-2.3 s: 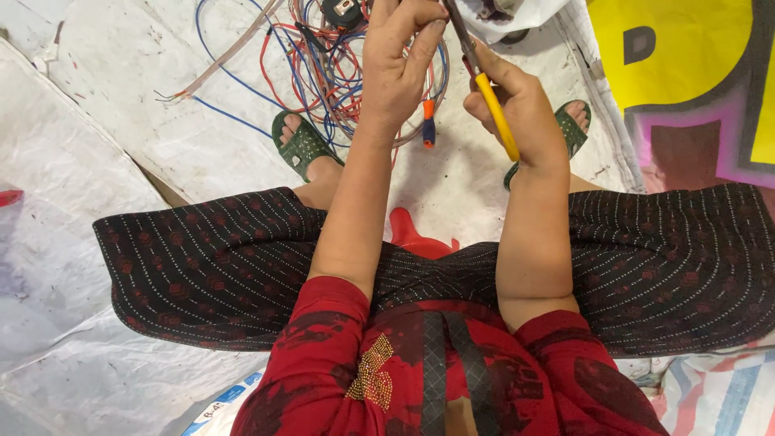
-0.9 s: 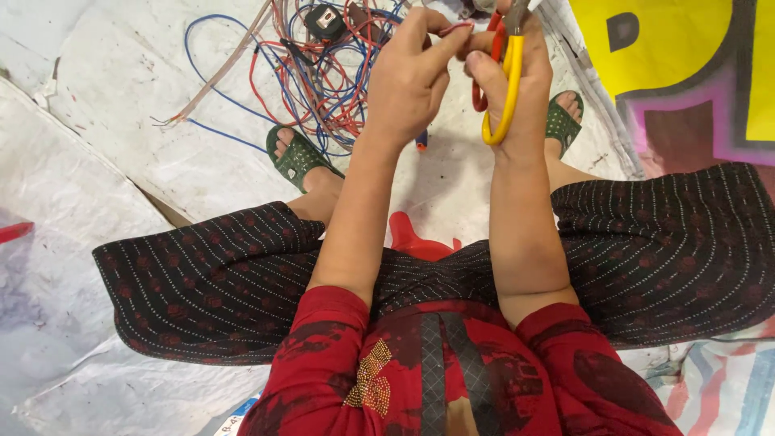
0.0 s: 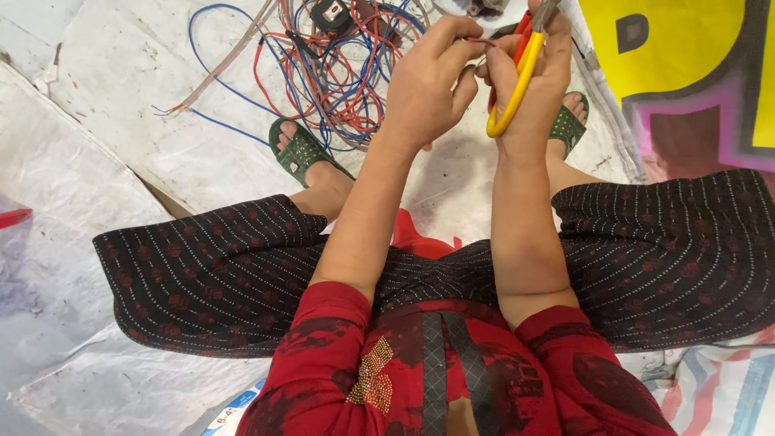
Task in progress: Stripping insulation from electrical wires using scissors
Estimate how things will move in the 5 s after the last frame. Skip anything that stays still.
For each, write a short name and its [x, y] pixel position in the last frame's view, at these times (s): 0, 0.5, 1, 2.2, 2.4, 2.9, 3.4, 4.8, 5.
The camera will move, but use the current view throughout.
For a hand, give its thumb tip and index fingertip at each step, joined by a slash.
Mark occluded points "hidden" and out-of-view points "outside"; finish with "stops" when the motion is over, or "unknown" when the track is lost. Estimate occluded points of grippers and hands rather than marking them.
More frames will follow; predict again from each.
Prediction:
scissors with yellow and red handles: [534, 31] [556, 40] [508, 50] [537, 36] [533, 41] [520, 52] [530, 51] [518, 42] [514, 45]
thin red wire: [480, 41] [468, 52] [481, 45] [485, 45] [483, 52] [476, 67] [482, 61] [484, 51] [481, 46]
left hand: [471, 68]/[482, 47] [456, 58]/[458, 55] [469, 49]/[468, 44] [474, 56]/[474, 50] [474, 62]/[481, 52] [466, 77]/[466, 76] [468, 67]/[472, 66] [471, 56]/[484, 48] [470, 53]/[481, 42]
right hand: [492, 51]/[533, 6] [518, 46]/[569, 4] [480, 48]/[526, 7] [497, 49]/[546, 4] [492, 55]/[541, 6] [487, 67]/[524, 7] [492, 73]/[533, 6] [475, 61]/[542, 6] [471, 62]/[532, 8]

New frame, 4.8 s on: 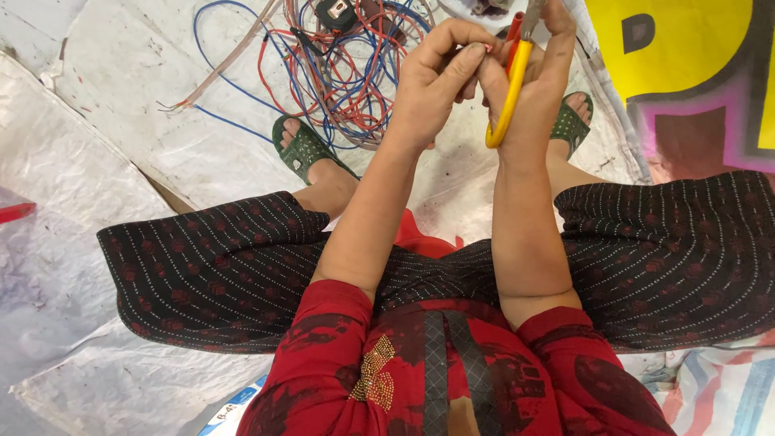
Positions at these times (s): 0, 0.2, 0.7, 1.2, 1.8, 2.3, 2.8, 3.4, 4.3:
scissors with yellow and red handles: [523, 39] [519, 42] [463, 60] [458, 75] [457, 81] [452, 83] [450, 85] [458, 79] [451, 76]
thin red wire: [488, 47] [486, 43] [424, 17] [414, 32] [416, 38] [419, 43] [423, 40] [425, 38] [433, 45]
left hand: [476, 52]/[488, 44] [474, 49]/[485, 38] [414, 24]/[422, 12] [406, 39]/[415, 40] [408, 42]/[413, 46] [412, 46]/[414, 50] [412, 41]/[415, 44] [417, 39]/[422, 49] [423, 44]/[427, 53]
right hand: [479, 58]/[548, 3] [475, 58]/[538, 5] [433, 123]/[462, 17] [433, 130]/[451, 40] [447, 129]/[447, 62] [454, 122]/[441, 90] [475, 128]/[435, 96] [453, 148]/[452, 44] [466, 116]/[430, 66]

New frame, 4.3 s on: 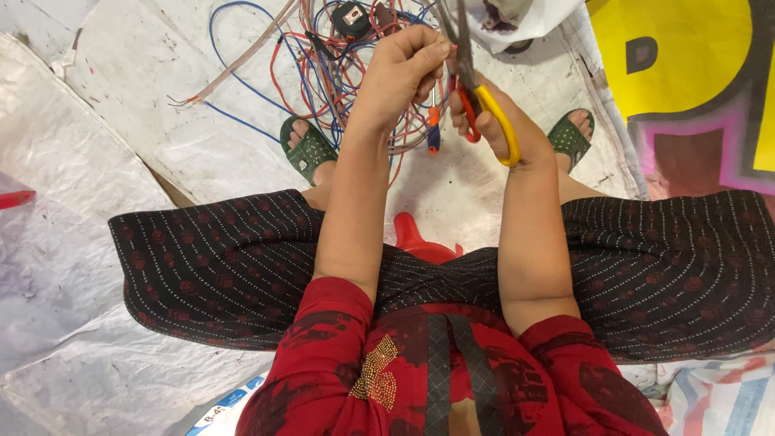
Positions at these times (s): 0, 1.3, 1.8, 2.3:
scissors with yellow and red handles: [470, 80] [551, 46] [576, 40] [549, 48]
thin red wire: [453, 48] [498, 52] [503, 50] [500, 45]
left hand: [444, 47]/[446, 55] [489, 55]/[493, 56] [492, 55]/[492, 51] [496, 46]/[494, 37]
right hand: [484, 119]/[447, 69] [505, 75]/[535, 20] [531, 77]/[549, 41] [499, 88]/[525, 24]

